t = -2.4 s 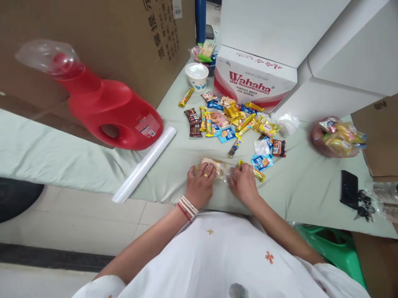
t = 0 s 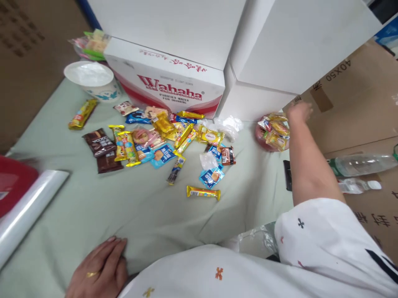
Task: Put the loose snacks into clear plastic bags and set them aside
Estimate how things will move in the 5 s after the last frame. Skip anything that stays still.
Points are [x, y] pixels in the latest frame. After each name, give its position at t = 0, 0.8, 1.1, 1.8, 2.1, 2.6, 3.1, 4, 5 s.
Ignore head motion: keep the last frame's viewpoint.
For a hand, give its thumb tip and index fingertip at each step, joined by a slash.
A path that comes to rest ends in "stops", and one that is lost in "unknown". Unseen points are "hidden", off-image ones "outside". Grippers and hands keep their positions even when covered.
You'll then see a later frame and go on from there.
clear plastic bag: [208, 161] [206, 166] [183, 212] [178, 205] [179, 209] [174, 212] [169, 215] [172, 207] [179, 204]
left hand: [123, 258]/[125, 240] [126, 246]/[133, 239] [168, 215]/[176, 212] [174, 224]/[171, 225] [173, 221]/[171, 216] [167, 216]/[166, 215] [131, 202]/[128, 208] [161, 234]/[157, 239] [171, 212]/[173, 210]

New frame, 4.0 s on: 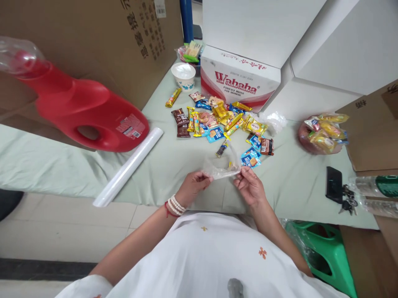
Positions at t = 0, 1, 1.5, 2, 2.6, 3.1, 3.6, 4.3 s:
clear plastic bag: [221, 168] [230, 164] [231, 171] [233, 161] [227, 161] [224, 160] [231, 158] [229, 175]
left hand: [215, 181]/[209, 185] [227, 165]/[225, 168] [233, 165]/[230, 169] [214, 155]/[209, 158] [215, 161]/[215, 163] [220, 162]/[217, 162] [222, 185]/[214, 193] [221, 173]/[216, 176]
right hand: [242, 170]/[243, 171] [239, 167]/[237, 169] [236, 166]/[235, 165] [252, 158]/[253, 161] [230, 162]/[232, 163] [233, 160]/[234, 163] [236, 162]/[234, 165] [248, 164]/[243, 165]

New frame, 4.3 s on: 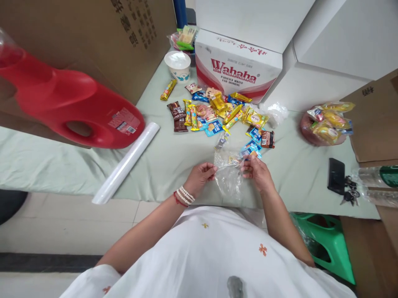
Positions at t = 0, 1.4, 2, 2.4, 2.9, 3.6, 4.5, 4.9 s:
clear plastic bag: [229, 170] [215, 159] [219, 162] [217, 174] [219, 175] [219, 174] [218, 171] [211, 172]
yellow snack pouch: [256, 118] [256, 118] [256, 118] [256, 118] [256, 118] [256, 118] [253, 121] [208, 164]
left hand: [220, 168]/[216, 170] [224, 184]/[224, 178] [222, 177]/[219, 180] [196, 169]/[189, 172] [211, 172]/[207, 167] [196, 173]/[204, 167] [199, 169]/[199, 155] [198, 169]/[199, 155]
right hand: [248, 157]/[243, 159] [229, 172]/[232, 175] [232, 176]/[236, 179] [240, 180]/[242, 178] [223, 161]/[222, 162] [229, 161]/[230, 164] [255, 123]/[259, 120] [215, 168]/[217, 166]

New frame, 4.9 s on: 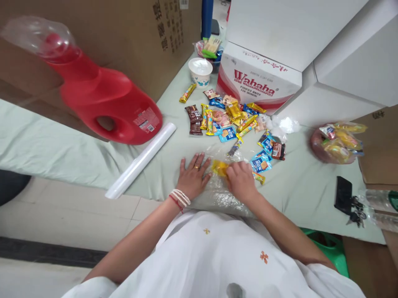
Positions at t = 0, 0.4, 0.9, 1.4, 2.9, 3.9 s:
clear plastic bag: [223, 178] [217, 176] [224, 162] [228, 168] [218, 169] [226, 176]
yellow snack pouch: [221, 170] [221, 179] [225, 168] [228, 173] [219, 173] [224, 174]
left hand: [210, 174]/[211, 159] [200, 203]/[206, 188] [205, 161]/[202, 164] [206, 175]/[203, 178] [201, 159]/[202, 159] [222, 183]/[229, 173]
right hand: [228, 175]/[229, 173] [237, 211]/[235, 201] [247, 171]/[248, 175] [238, 155]/[238, 154] [225, 170]/[219, 170] [243, 183]/[240, 184]

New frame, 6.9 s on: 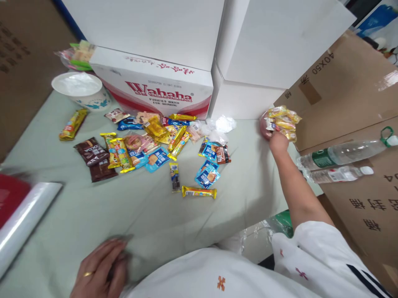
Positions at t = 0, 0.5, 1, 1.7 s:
white paper cup: [82, 91] [77, 91] [110, 122] [173, 199]
left hand: [121, 261]/[127, 240] [83, 115]/[79, 104] [103, 142]/[111, 144] [147, 225]/[161, 209]

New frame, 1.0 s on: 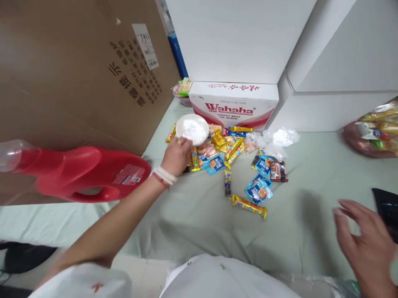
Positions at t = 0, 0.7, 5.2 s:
white paper cup: [192, 132] [225, 210] hidden
clear plastic bowl: [183, 95] [183, 95] [190, 154]
left hand: [189, 147]/[192, 149] [207, 220]/[218, 211] [176, 157]/[178, 157]
right hand: [323, 210]/[327, 196] [225, 211]/[223, 210] unknown

